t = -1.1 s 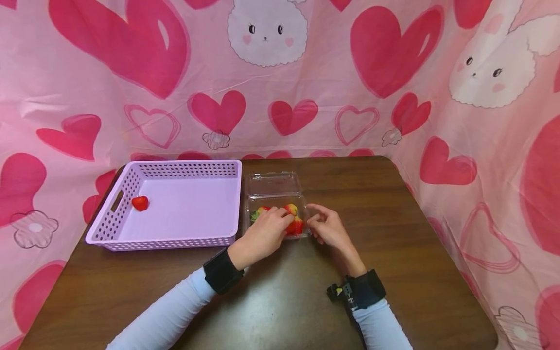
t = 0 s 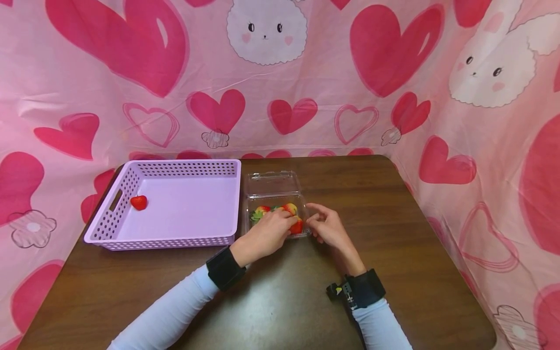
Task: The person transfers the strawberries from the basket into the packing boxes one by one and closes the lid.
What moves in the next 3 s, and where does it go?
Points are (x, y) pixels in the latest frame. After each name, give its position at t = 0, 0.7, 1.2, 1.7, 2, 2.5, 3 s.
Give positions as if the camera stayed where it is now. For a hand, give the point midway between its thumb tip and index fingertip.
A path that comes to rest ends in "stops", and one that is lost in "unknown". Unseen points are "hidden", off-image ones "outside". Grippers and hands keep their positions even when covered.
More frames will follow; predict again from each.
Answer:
left hand: (295, 231) (295, 231) (291, 224) (283, 220) (283, 216) (267, 199) (241, 182)

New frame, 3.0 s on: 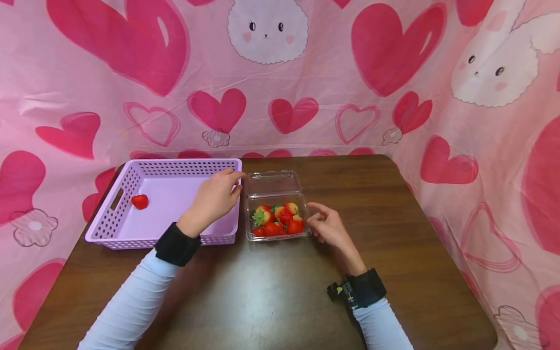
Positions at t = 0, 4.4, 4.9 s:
deep red strawberry: (140, 201) (162, 210) (167, 206)
left hand: (242, 182) (156, 212) unknown

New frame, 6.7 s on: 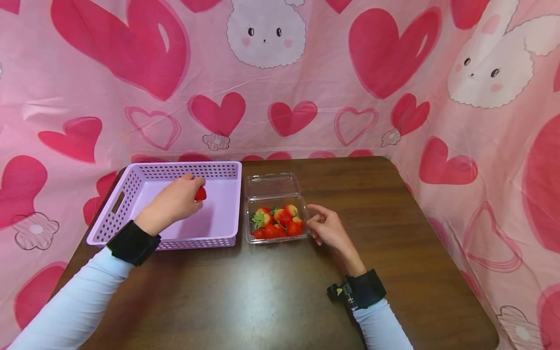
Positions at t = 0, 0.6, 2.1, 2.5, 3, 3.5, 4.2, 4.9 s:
deep red strawberry: (200, 193) (215, 190) (257, 201) (266, 204) (274, 212) (278, 216) (278, 219) (289, 224)
left hand: (199, 194) (215, 190) (260, 205) (268, 209) (276, 215) (280, 220) (278, 218) (254, 208)

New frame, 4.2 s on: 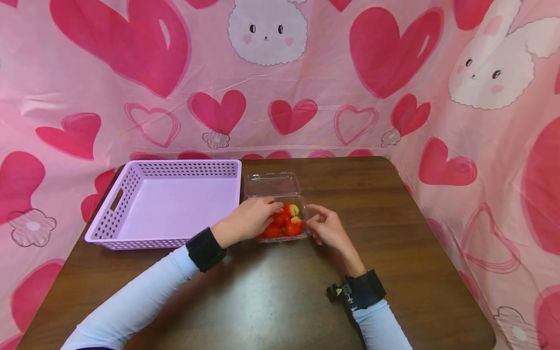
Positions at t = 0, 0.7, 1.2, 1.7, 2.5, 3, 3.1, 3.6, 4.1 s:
deep red strawberry: (278, 218) (290, 222) stops
clear plastic clamshell box: (277, 215) (281, 216) (288, 218) (289, 218) (289, 217) (290, 217) (290, 217) (290, 219) (290, 222)
left hand: (278, 217) (254, 207) (257, 210) (258, 206) (260, 214) (258, 203) (257, 198) (257, 201) (257, 226)
right hand: (308, 216) (312, 218) (319, 221) (320, 202) (314, 195) (315, 197) (315, 198) (319, 200) (320, 210)

